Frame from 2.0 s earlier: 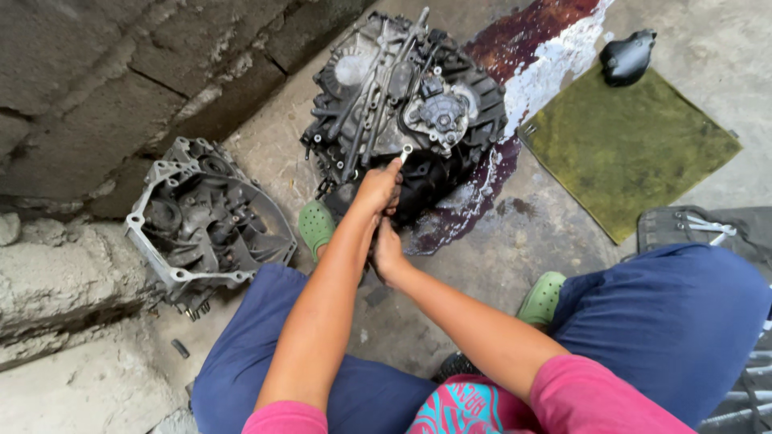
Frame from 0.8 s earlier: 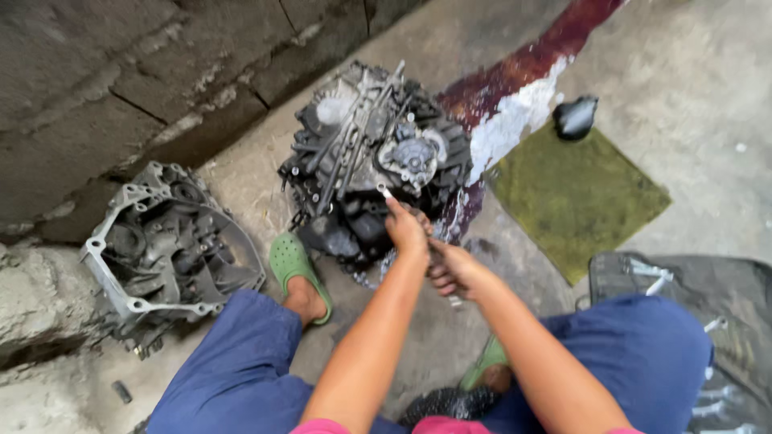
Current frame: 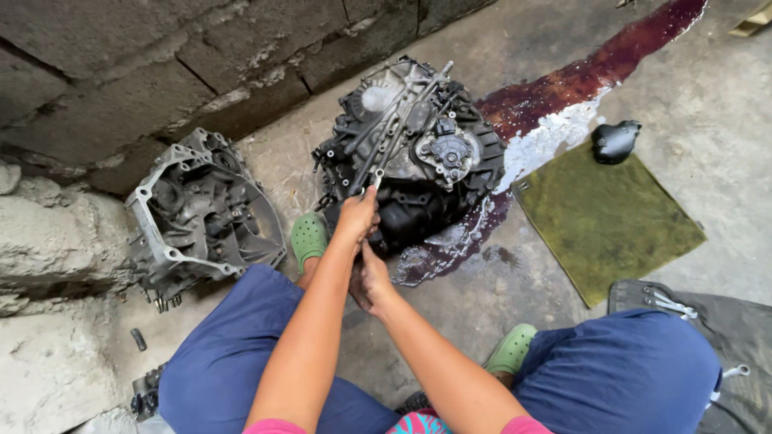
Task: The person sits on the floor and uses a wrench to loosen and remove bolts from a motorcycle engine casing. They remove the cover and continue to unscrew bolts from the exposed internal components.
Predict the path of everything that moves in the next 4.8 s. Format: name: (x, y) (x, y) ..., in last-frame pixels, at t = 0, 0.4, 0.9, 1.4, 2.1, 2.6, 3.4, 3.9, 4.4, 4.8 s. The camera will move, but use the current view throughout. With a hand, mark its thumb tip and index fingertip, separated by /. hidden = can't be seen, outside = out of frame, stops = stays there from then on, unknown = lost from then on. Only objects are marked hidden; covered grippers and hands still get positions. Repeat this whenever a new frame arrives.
short silver combination wrench: (372, 195) (372, 195) (371, 194) (374, 195) (376, 198) (378, 198) (412, 187) (373, 203) (336, 185) (337, 191)
long silver combination wrench: (362, 259) (347, 258) (338, 253) (341, 258) (341, 259) (351, 264) (475, 207) (419, 244) (340, 244) (335, 245)
left hand: (375, 179)/(378, 202) (379, 180)/(379, 205) (384, 179)/(381, 205) (385, 179)/(382, 204) (386, 180)/(376, 208) (383, 181)/(379, 209) (392, 173)/(424, 179) (375, 185)/(376, 216) (354, 168)/(339, 200) (357, 172)/(347, 205)
right hand: (362, 235)/(342, 237) (353, 230)/(321, 232) (349, 229)/(315, 226) (358, 229)/(338, 251) (363, 230)/(345, 261) (370, 233)/(356, 266) (463, 192)/(473, 215) (426, 226)/(416, 241) (348, 220)/(336, 237) (342, 222)/(330, 239)

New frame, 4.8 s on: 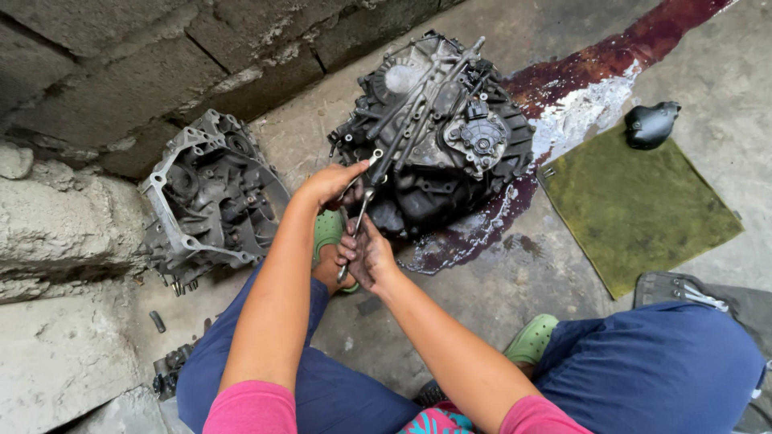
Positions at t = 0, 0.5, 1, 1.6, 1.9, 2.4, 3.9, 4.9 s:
short silver combination wrench: (357, 176) (365, 178) (372, 180) (379, 177) (376, 176) (384, 177) (389, 178) (392, 177)
long silver combination wrench: (355, 234) (354, 240) (366, 240) (399, 224) (393, 219) (405, 211) (417, 205) (405, 250)
left hand: (378, 157)/(367, 192) (384, 154)/(373, 188) (382, 154)/(370, 189) (379, 157)/(387, 190) (371, 160)/(384, 183) (386, 159)/(389, 186) (391, 145)/(393, 168) (389, 155)/(401, 189)
right hand: (362, 209)/(349, 227) (362, 212)/(350, 231) (371, 216)/(362, 236) (391, 204)/(383, 213) (382, 202)/(376, 210) (391, 195)/(388, 203) (394, 185)/(395, 198) (410, 224)/(404, 250)

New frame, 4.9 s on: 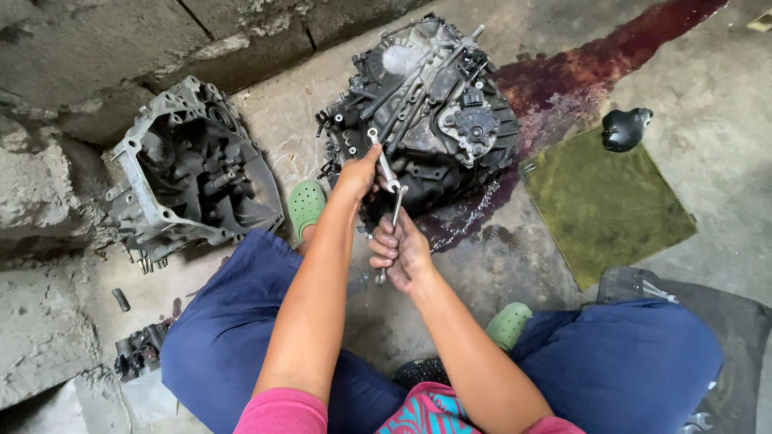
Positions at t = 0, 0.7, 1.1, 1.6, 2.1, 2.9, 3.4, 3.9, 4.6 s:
short silver combination wrench: (382, 159) (396, 160) (397, 162) (374, 166) (377, 163) (383, 162) (385, 164) (392, 166) (399, 134)
long silver combination wrench: (392, 234) (444, 214) (431, 227) (373, 239) (380, 235) (401, 231) (407, 235) (423, 230) (469, 119)
left hand: (380, 137)/(390, 172) (386, 141)/(410, 173) (387, 145)/(401, 171) (372, 146)/(381, 177) (375, 138)/(388, 171) (377, 139)/(394, 171) (375, 146)/(397, 178) (377, 150)/(406, 174) (403, 123)/(427, 122)
right hand: (398, 208)/(391, 233) (434, 188)/(448, 211) (425, 196)/(433, 223) (377, 209)/(372, 234) (383, 204)/(377, 230) (396, 194)/(399, 225) (403, 199)/(403, 230) (413, 194)/(424, 225) (444, 126)/(467, 124)

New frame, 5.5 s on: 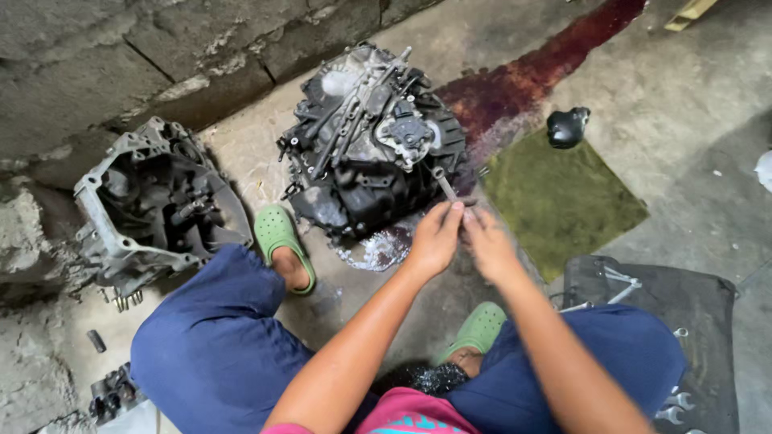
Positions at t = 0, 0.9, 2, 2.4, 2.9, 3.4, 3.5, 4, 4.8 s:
short silver combination wrench: (449, 193) (411, 213) (398, 188) (434, 192) (410, 191) (454, 176) (459, 158) (424, 193) (447, 175)
long silver combination wrench: (472, 235) (539, 213) hidden hidden hidden (494, 259) stops
left hand: (457, 207)/(464, 210) (432, 208)/(430, 213) (401, 180)/(393, 177) (371, 183)/(358, 167) (381, 173)/(374, 156) (359, 168)/(343, 129) (351, 147)/(321, 114) (361, 152)/(328, 119) (329, 129)/(323, 166)
right hand: (466, 215)/(457, 216) (536, 207)/(541, 203) (410, 200)/(412, 194) (436, 189)/(431, 199) (418, 182)/(406, 185) (451, 172)/(456, 168) (456, 159)/(465, 151) (430, 180)/(421, 187) (439, 170)/(450, 166)

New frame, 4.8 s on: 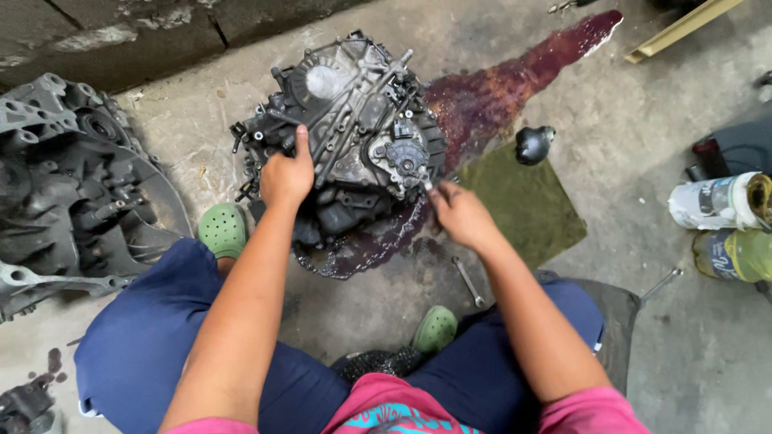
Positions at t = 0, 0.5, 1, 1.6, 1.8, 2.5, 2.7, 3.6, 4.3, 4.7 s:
short silver combination wrench: (432, 193) (404, 223) (440, 182) (408, 215) (388, 203) (434, 207) (424, 210) (447, 177) (445, 180) (452, 168)
right hand: (425, 188)/(434, 181) (410, 198)/(400, 206) (428, 184)/(435, 184) (415, 190)/(406, 195) (406, 188)/(392, 190) (431, 183)/(429, 189) (424, 188)/(417, 198) (436, 174)/(444, 169) (421, 173)/(424, 171) (440, 169)/(449, 162)

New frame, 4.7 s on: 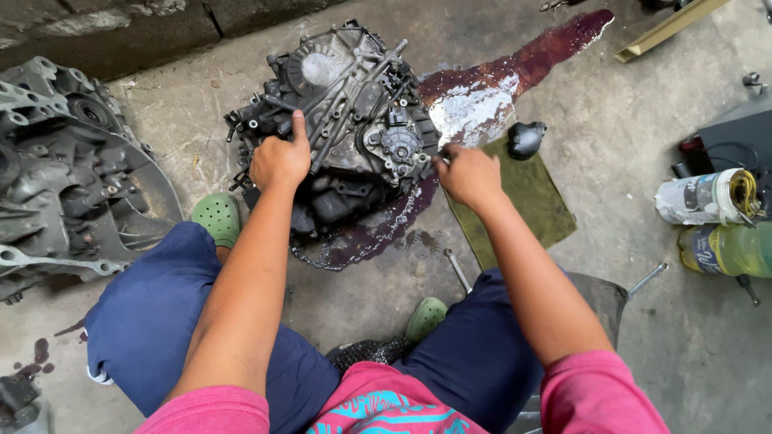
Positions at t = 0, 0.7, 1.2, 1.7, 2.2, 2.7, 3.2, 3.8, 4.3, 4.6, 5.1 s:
short silver combination wrench: (446, 159) (427, 194) (424, 191) (437, 171) (402, 193) (443, 158) (405, 192) (439, 152) (404, 191) (435, 165) (424, 192)
right hand: (434, 160)/(443, 153) (421, 171)/(413, 185) (414, 166)/(411, 180) (429, 169)/(437, 169) (414, 170)/(406, 174) (430, 163)/(443, 157) (412, 166)/(403, 169) (427, 161)/(436, 156) (412, 168)/(404, 170) (416, 165)/(425, 162) (420, 170)/(418, 176)

